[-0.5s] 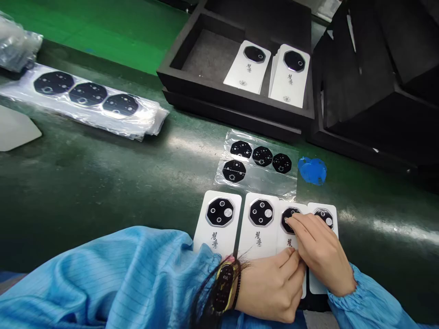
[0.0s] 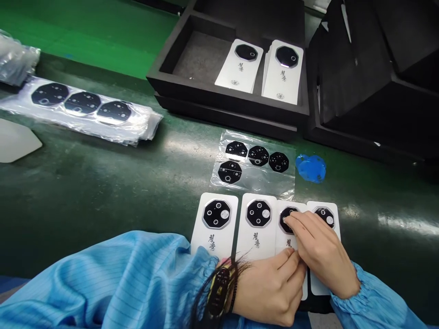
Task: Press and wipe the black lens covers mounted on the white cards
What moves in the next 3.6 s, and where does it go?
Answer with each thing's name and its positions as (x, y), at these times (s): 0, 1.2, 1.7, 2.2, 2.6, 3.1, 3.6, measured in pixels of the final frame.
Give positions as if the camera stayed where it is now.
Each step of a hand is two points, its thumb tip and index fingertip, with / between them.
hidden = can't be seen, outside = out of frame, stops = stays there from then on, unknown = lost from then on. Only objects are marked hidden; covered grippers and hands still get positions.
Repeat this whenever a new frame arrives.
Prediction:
small white wiping cloth: hidden (359, 219) (320, 223) (275, 228) (254, 229) hidden hidden
left hand: (301, 293)/(301, 277) (291, 281)/(302, 266) (308, 287)/(305, 274) (263, 304)/(271, 282) (267, 299)/(275, 284) (267, 297)/(275, 281) (266, 298)/(277, 281)
right hand: (298, 223)/(282, 222) (358, 202)/(358, 212) unknown

